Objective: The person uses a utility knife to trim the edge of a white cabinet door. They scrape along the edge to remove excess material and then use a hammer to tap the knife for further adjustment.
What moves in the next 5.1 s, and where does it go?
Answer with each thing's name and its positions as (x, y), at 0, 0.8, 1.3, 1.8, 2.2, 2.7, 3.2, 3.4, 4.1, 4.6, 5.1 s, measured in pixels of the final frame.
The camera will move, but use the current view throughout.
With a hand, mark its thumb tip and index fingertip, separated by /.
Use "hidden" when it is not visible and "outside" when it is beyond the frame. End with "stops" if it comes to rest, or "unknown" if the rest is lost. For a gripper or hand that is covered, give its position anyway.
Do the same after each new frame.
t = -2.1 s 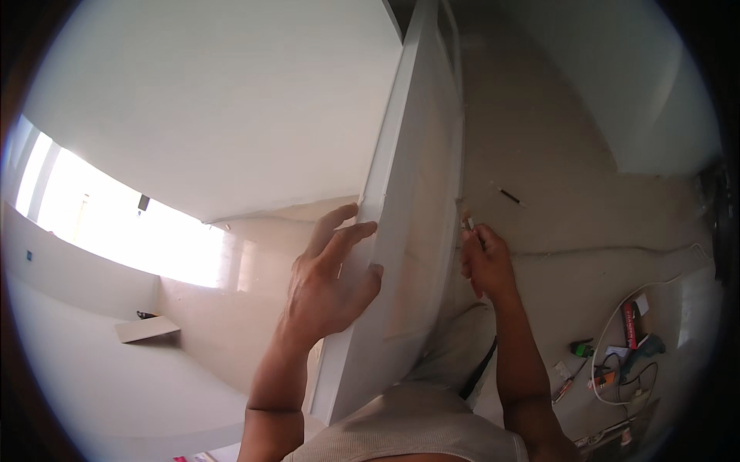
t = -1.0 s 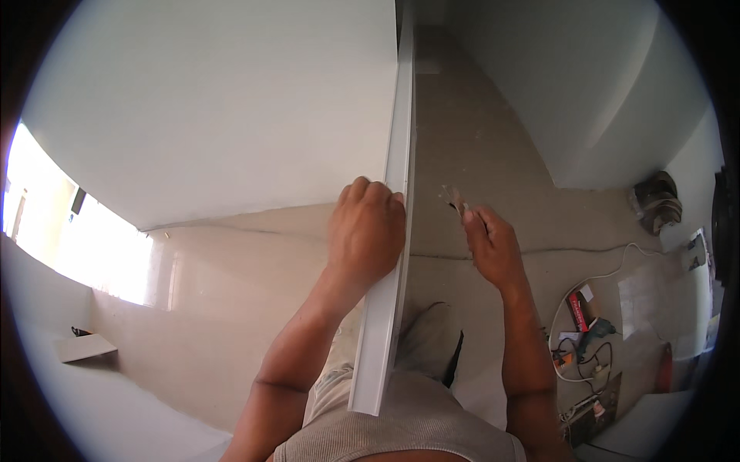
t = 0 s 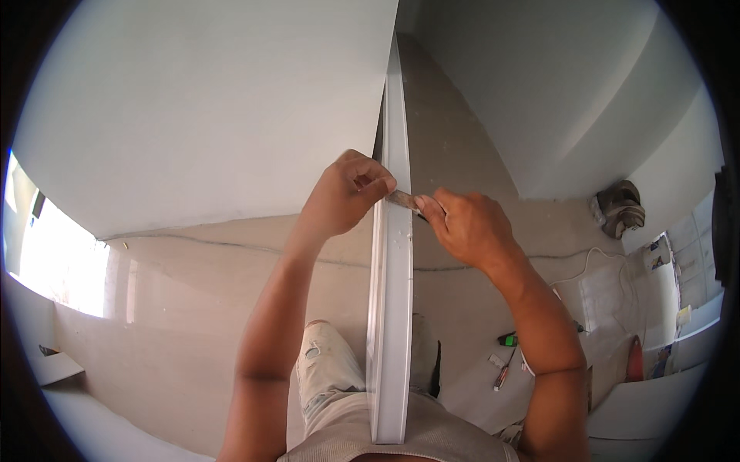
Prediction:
red-handled utility knife: (419, 206) (420, 203) (418, 204) (413, 207) (421, 209) (433, 209) (436, 206) (438, 209) (436, 210) (442, 212) (420, 199)
left hand: (393, 182)/(381, 177) (408, 176)/(380, 150) (408, 174)/(382, 150) (404, 176)/(381, 154) (439, 185)/(403, 127) (528, 281)/(502, 246) (519, 277)/(504, 261) (516, 275)/(506, 266) (525, 280)/(502, 257) (520, 287)/(496, 266) (473, 281)/(475, 236)
right hand: (421, 201)/(443, 217) (421, 201)/(447, 215) (419, 204)/(447, 215) (414, 203)/(441, 222) (418, 207)/(439, 218) (432, 210)/(453, 212) (429, 206)/(452, 209) (430, 208)/(454, 212) (431, 217)/(456, 218) (449, 214)/(471, 225) (438, 218)/(456, 221)

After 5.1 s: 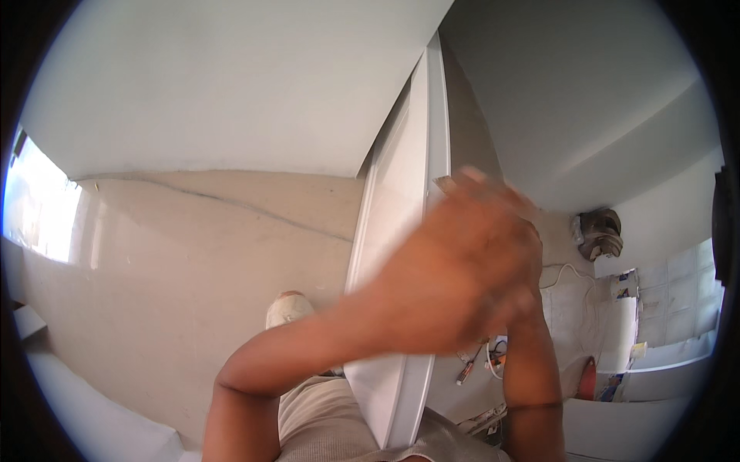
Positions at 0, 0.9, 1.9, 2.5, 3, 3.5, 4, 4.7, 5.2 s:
red-handled utility knife: (446, 185) (491, 223) (441, 255) (448, 249) (473, 261) (465, 246) (466, 256) (468, 253) (489, 252)
left hand: (502, 282)/(513, 238) (393, 215)/(414, 215) (431, 244)/(396, 192) (443, 367)/(441, 324) (452, 442)/(431, 416) (448, 442)/(423, 417) (444, 446)/(420, 425) (442, 455)/(417, 433) (444, 456)/(416, 433)
right hand: (463, 209)/(477, 215) (484, 233)/(480, 235) (456, 275)/(465, 280) (455, 263)/(471, 268) (471, 274)/(484, 275) (464, 261)/(477, 266) (464, 269)/(479, 274) (467, 261)/(478, 259) (475, 265)/(487, 269)

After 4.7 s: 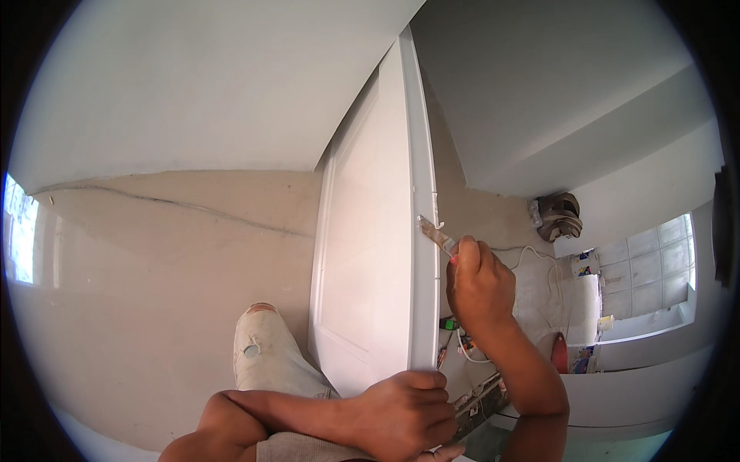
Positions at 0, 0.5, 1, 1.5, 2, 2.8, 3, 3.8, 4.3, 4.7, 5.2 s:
red-handled utility knife: (451, 248) (473, 247) (456, 256) (454, 257) (440, 241) (435, 244) (444, 249) (446, 243) (462, 266) (442, 248) (446, 230)
right hand: (450, 257)/(462, 255) (461, 261)/(471, 264) (453, 265)/(464, 257) (454, 268)/(464, 263) (444, 250)/(453, 251) (444, 258)/(450, 256) (445, 262)/(456, 259) (450, 268)/(459, 263) (461, 282)/(468, 273) (447, 264)/(459, 263) (453, 231)/(466, 230)

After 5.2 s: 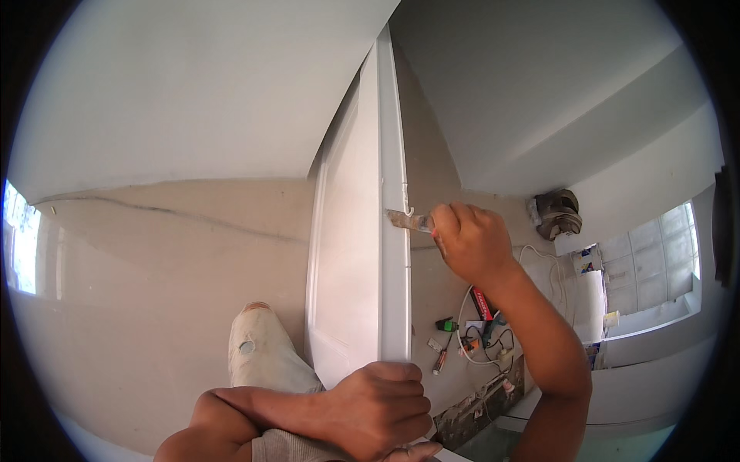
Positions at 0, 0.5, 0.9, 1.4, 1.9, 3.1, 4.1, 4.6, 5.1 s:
red-handled utility knife: (427, 225) (427, 227) (435, 224) (516, 194) (400, 180) (347, 311) (380, 279) (400, 209) (370, 276)
left hand: (435, 451)/(398, 431) (435, 446)/(396, 429) (437, 442)/(408, 424) (436, 416)/(405, 408) (410, 406)/(383, 404) (346, 150)/(325, 157) (343, 220)/(359, 195) (334, 168)/(331, 159) (379, 342)/(329, 235)
right hand: (434, 226)/(447, 224) (434, 235)/(445, 232) (438, 225)/(449, 226) (499, 172)/(484, 186) (379, 186)/(389, 205) (346, 301)/(343, 300) (382, 274)/(374, 275) (404, 206)/(413, 225) (380, 260)/(368, 267)

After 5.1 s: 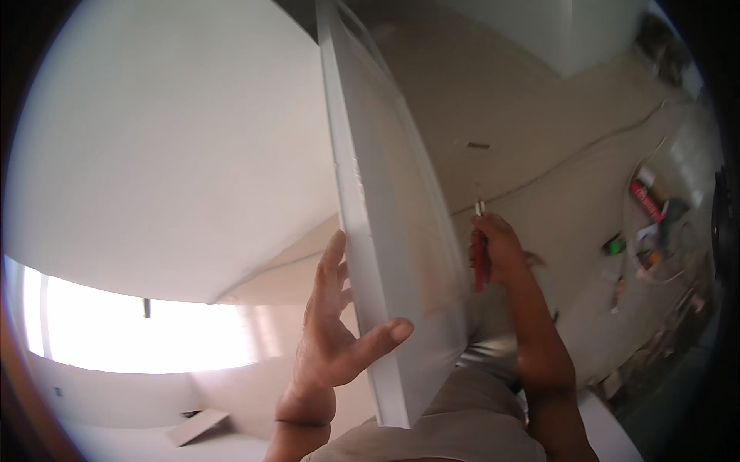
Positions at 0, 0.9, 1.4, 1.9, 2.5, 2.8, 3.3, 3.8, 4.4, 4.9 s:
red-handled utility knife: (481, 231) (496, 284) (485, 230) (412, 166) (433, 181) (438, 185) (427, 181) (433, 180) (444, 183) (447, 191)
left hand: (400, 313)/(342, 231) (349, 302)/(290, 220) (388, 299)/(331, 228) (447, 384)/(419, 349) (457, 448)/(443, 424) (457, 446)/(441, 423) (462, 443)/(444, 422) (461, 445)/(446, 424) (462, 442)/(442, 421) (458, 442)/(437, 422)
right hand: (482, 211)/(477, 223) (498, 271)/(491, 278) (484, 233)/(482, 237) (411, 168)/(440, 176) (425, 187)/(462, 192) (430, 193)/(468, 199) (425, 188)/(465, 195) (433, 192)/(476, 199) (436, 188)/(476, 193) (442, 197)/(484, 202)

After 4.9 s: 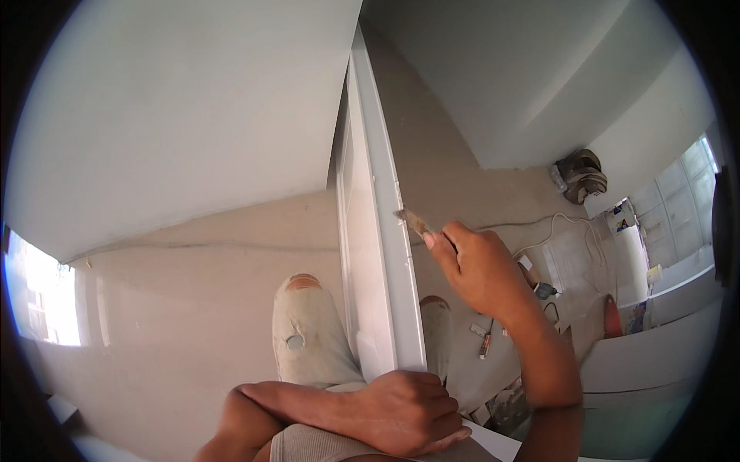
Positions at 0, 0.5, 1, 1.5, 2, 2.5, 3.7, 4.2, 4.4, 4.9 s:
red-handled utility knife: (430, 234) (430, 232) (431, 234) (433, 237) (418, 221) (422, 223) (428, 237) (429, 238) (419, 229) (421, 225)
right hand: (432, 238)/(454, 251) (428, 233)/(451, 248) (427, 236)/(449, 249) (429, 238)/(452, 252) (417, 225)/(438, 237) (422, 230)/(446, 240) (425, 241)/(444, 252) (426, 240)/(448, 252) (424, 239)/(446, 251) (424, 237)/(443, 244)

